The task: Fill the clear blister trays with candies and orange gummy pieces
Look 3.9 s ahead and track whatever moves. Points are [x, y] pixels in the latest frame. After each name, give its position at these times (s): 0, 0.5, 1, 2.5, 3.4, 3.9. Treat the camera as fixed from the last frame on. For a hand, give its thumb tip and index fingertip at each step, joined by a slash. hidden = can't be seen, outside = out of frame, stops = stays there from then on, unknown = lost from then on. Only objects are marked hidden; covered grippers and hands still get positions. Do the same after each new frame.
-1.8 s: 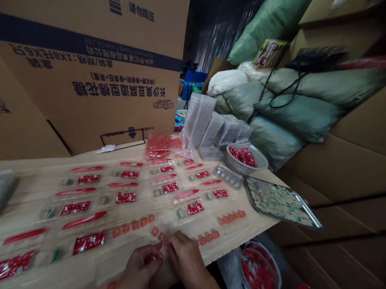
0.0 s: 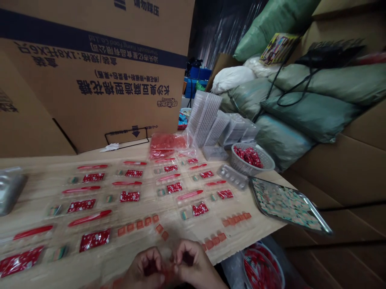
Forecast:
second orange gummy piece: [171, 270] [171, 242] hidden [170, 242] stops
handful of orange gummy pieces: [162, 275] [151, 251] [154, 266] [157, 276] [159, 269] [158, 288]
left hand: [168, 278]/[157, 275] [162, 253]/[162, 253] [163, 248]/[163, 246] [171, 262]/[168, 253] [170, 277]/[168, 272] [178, 276]/[170, 268]
right hand: [177, 273]/[180, 266] [178, 243]/[169, 246] [167, 257]/[165, 255] [174, 269]/[179, 265] [177, 274]/[173, 275] [174, 275]/[174, 267]

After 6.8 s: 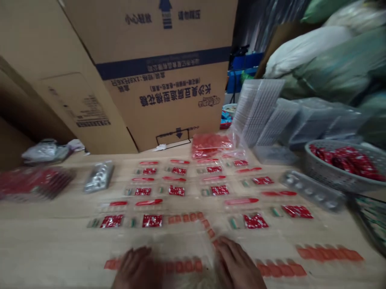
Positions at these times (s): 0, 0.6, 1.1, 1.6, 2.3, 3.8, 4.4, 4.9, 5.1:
clear blister tray with a row of orange gummies: [124, 263] [114, 272] [98, 228] [103, 211] [91, 220] [83, 225] stops
second clear blister tray with orange gummies: [181, 266] [181, 266] hidden hidden hidden [132, 261] [127, 215] [128, 239] [128, 246]
second clear tray with red knife and candy packets: [109, 217] [109, 217] [109, 217] [105, 219] [93, 230] [82, 235] stops
left hand: [150, 268]/[156, 255] outside/[110, 265] [80, 234]/[85, 221] [92, 208]/[97, 199] [83, 226]/[87, 210] [110, 276]/[120, 258] [111, 219]/[114, 218] unknown
right hand: [226, 259]/[214, 245] [130, 280]/[128, 263] [117, 235]/[112, 225] [111, 216]/[111, 207] [135, 207]/[133, 211] unknown

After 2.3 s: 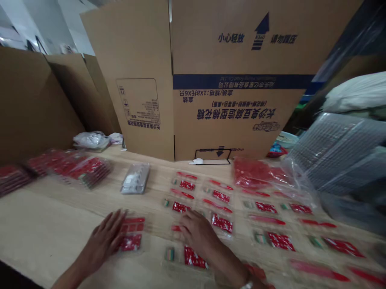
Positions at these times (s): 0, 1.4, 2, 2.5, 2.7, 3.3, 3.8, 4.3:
clear blister tray with a row of orange gummies: [128, 227] [120, 231] stops
second clear blister tray with orange gummies: hidden outside [171, 237] [178, 275] [182, 288] outside outside outside
second clear tray with red knife and candy packets: [127, 238] [118, 243] stops
left hand: [120, 231]/[126, 213] outside [154, 236]/[154, 234] unknown

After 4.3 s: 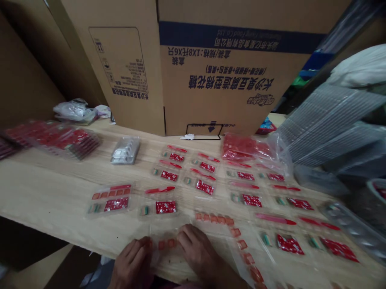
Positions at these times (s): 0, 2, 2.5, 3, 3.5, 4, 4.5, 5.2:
second clear blister tray with orange gummies: [165, 243] [156, 258] [158, 261] [161, 265] [158, 264] [157, 233] [158, 194] [158, 207]
clear tray with red knife and candy packets: [160, 203] [160, 203] [160, 203] [160, 203] [160, 203] [160, 203] [161, 202] [158, 217]
right hand: [182, 242]/[177, 247] [171, 273]/[170, 262] [161, 211]/[164, 189] [164, 223]/[165, 195] outside/[167, 257] [172, 234]/[167, 229] [172, 193]/[168, 184] [160, 241]/[158, 194]

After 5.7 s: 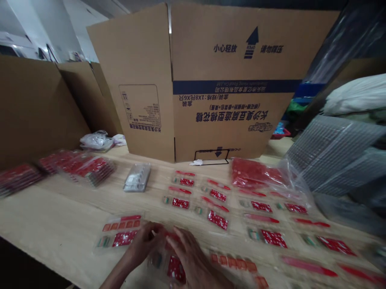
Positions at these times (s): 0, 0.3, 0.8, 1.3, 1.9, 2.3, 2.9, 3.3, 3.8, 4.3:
left hand: [162, 232]/[164, 231] [159, 238]/[165, 241] [155, 242]/[157, 252] [157, 241]/[156, 253] [139, 232]/[138, 235] [155, 250]/[156, 250] [154, 247]/[155, 249] [159, 239]/[158, 244] [158, 239]/[160, 242] [156, 236]/[154, 249]
right hand: outside/[167, 237] outside/[168, 236] [176, 288]/[167, 237] outside/[166, 235] [176, 287]/[166, 237] [173, 280]/[166, 239] [175, 282]/[167, 237] [173, 284]/[165, 236] [173, 285]/[164, 236] outside/[163, 240]

